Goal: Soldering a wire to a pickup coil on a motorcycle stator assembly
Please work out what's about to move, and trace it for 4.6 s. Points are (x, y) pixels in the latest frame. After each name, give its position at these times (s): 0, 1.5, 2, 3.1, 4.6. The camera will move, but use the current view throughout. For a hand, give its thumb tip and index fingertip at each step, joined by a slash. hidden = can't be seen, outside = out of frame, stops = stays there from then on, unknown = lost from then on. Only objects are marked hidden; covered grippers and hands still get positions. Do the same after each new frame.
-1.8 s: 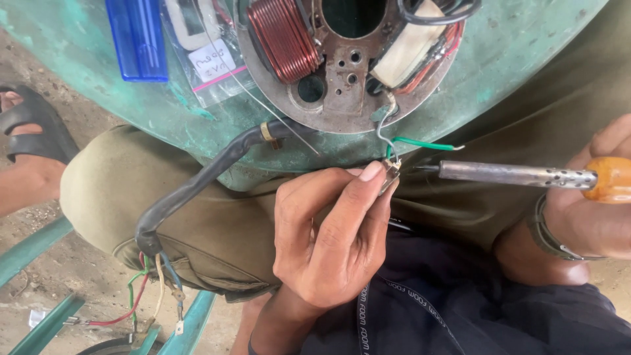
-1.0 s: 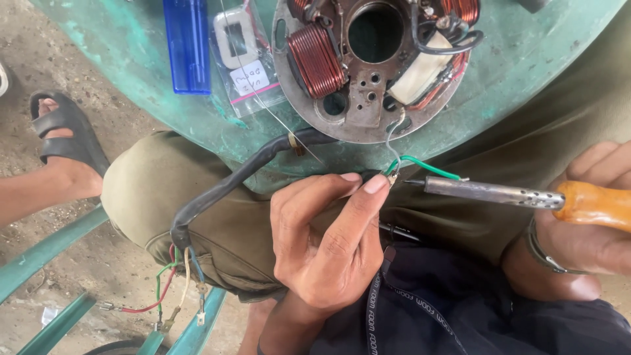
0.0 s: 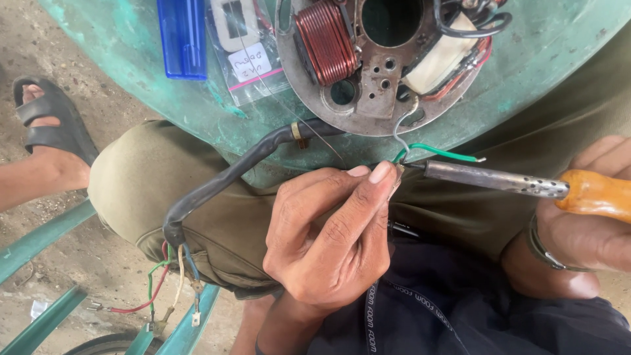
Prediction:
left hand: (385, 172)/(381, 174) (381, 183)/(374, 171) stops
right hand: outside/(594, 200) outside/(602, 197) outside/(602, 199) outside/(586, 193) outside/(595, 185)

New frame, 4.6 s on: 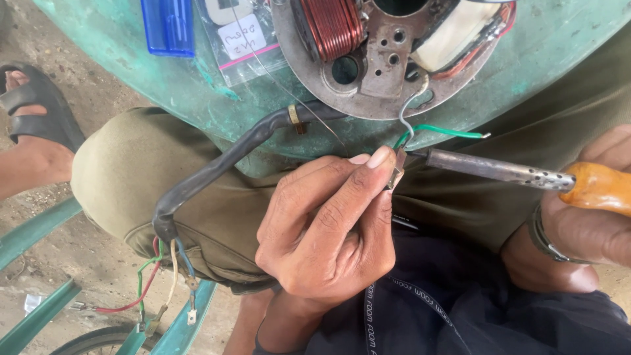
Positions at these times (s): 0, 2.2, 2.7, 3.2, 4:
soldering iron with orange handle: (548, 179) (596, 168) (586, 171) (561, 188) (525, 223)
small black pickup coil: (394, 171) (397, 195) (397, 206) stops
left hand: (383, 171)/(376, 165) (421, 194)/(377, 172) (418, 218)/(380, 181) (414, 225)/(370, 176) (425, 231)/(370, 190)
right hand: outside/(601, 176) outside outside outside/(584, 201) (625, 339)/(565, 234)

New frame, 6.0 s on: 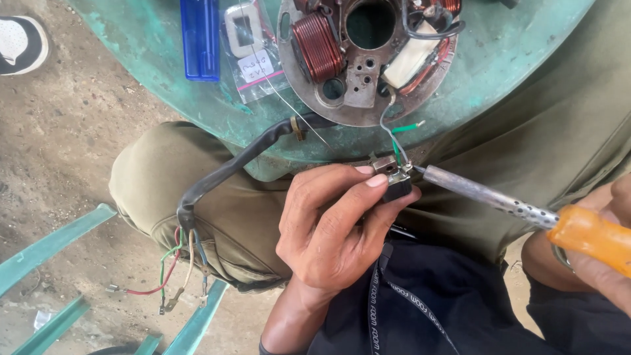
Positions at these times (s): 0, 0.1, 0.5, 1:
soldering iron with orange handle: hidden (531, 217) (518, 225) (521, 221)

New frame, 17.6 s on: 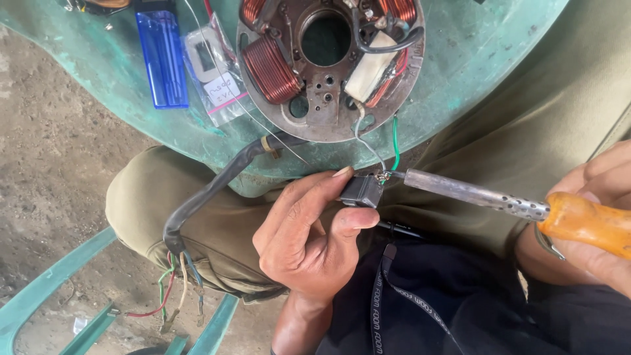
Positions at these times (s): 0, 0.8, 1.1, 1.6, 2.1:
soldering iron with orange handle: (525, 208) (545, 206) (544, 199) (531, 209) (533, 206)
right hand: (552, 232)/(568, 196) (627, 291)/(597, 206) outside/(593, 204) (601, 234)/(585, 211) (616, 255)/(597, 202)

